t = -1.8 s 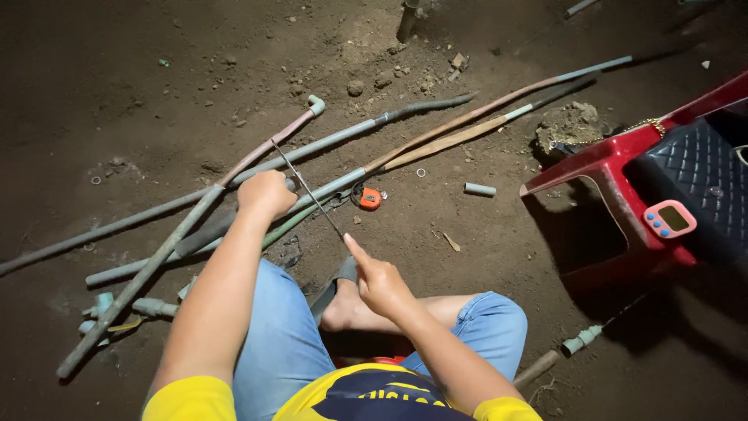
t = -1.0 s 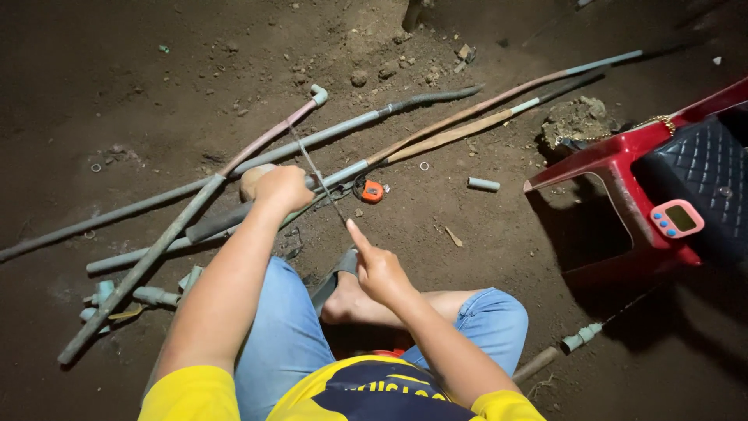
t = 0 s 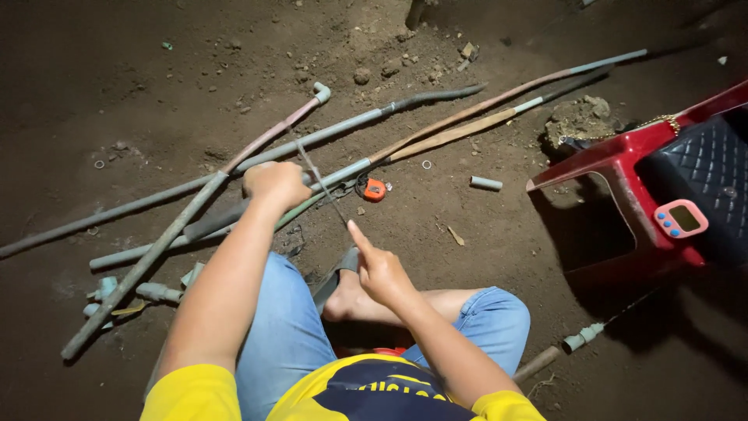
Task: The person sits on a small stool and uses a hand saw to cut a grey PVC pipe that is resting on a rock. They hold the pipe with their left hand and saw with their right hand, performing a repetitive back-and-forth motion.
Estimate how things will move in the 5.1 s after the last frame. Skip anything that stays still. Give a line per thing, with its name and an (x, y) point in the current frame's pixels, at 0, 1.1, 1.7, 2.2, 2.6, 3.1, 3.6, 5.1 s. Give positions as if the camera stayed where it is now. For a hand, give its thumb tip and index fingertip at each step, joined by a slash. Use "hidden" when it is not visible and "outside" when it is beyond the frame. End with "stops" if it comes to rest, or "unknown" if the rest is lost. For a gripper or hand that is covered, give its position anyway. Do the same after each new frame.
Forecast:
right hand: (367, 263)/(352, 222) (367, 258)/(354, 217) (368, 263)/(354, 224) (368, 261)/(355, 220) (370, 270)/(356, 227) (372, 263)/(355, 219) (369, 276)/(352, 230) (369, 269)/(368, 234)

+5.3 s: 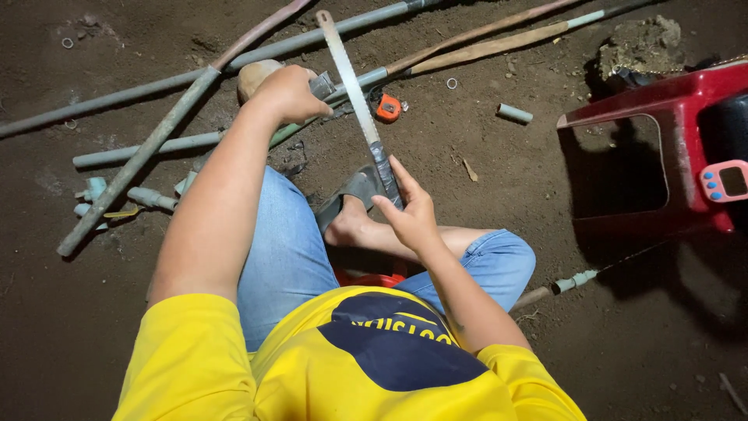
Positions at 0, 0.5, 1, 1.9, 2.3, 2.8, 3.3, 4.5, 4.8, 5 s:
hand saw: (362, 113) (361, 109) (345, 109) (343, 110) (356, 126) (353, 122) (349, 115) (356, 109) (356, 104) (350, 125)
short dark grey PVC pipe: (255, 125) (256, 122) (255, 118) (244, 114) (251, 120) (249, 118) (247, 116) (259, 117) (259, 114) (242, 115)
left hand: (334, 115)/(314, 75) (328, 113)/(313, 103) (322, 111)/(309, 112) (310, 98)/(296, 99) (332, 107)/(318, 103) (321, 96)/(305, 95) (320, 102)/(309, 97) (330, 102)/(323, 98) (330, 99)/(321, 105) (307, 92)/(296, 88)
right hand: (375, 198)/(390, 158) (384, 189)/(380, 162) (376, 186)/(371, 161) (376, 180)/(372, 155) (376, 172)/(373, 149) (377, 174)/(374, 150) (377, 173)/(373, 151) (384, 170)/(381, 148) (384, 166)/(380, 145) (376, 181)/(373, 161)

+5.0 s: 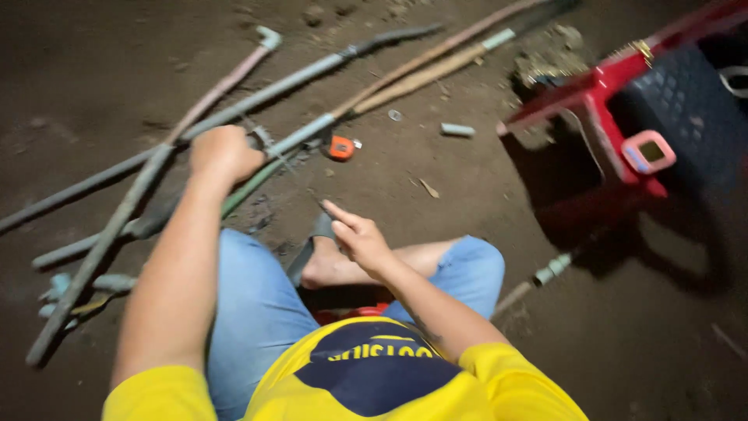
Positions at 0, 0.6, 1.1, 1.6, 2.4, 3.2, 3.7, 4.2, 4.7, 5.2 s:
hand saw: (298, 178) (293, 179) (297, 172) (291, 164) (294, 172) (299, 172) (295, 155) (291, 165) (298, 159) (290, 169)
left hand: (250, 157)/(240, 155) (246, 151)/(234, 151) (250, 163)/(241, 158) (266, 161)/(255, 155) (253, 154)/(245, 150) (259, 159)/(252, 152) (265, 157)/(261, 152) (252, 160)/(242, 155) (268, 159)/(261, 153) (248, 153)/(240, 150)
right hand: (334, 224)/(327, 206) (326, 219)/(317, 198) (327, 214)/(319, 193) (327, 212)/(319, 193) (331, 215)/(323, 195) (332, 214)/(325, 195) (332, 205)/(326, 185) (333, 216)/(326, 195) (332, 207)/(326, 185) (331, 219)/(323, 199)

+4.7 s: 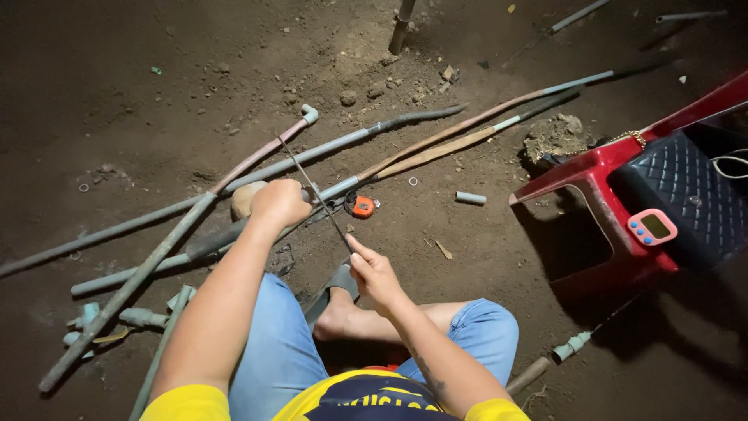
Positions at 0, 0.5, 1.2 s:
short dark grey PVC pipe: (244, 226) (225, 230) (241, 225)
left hand: (302, 209)/(296, 204) (286, 203)/(278, 200) (302, 213)/(296, 209)

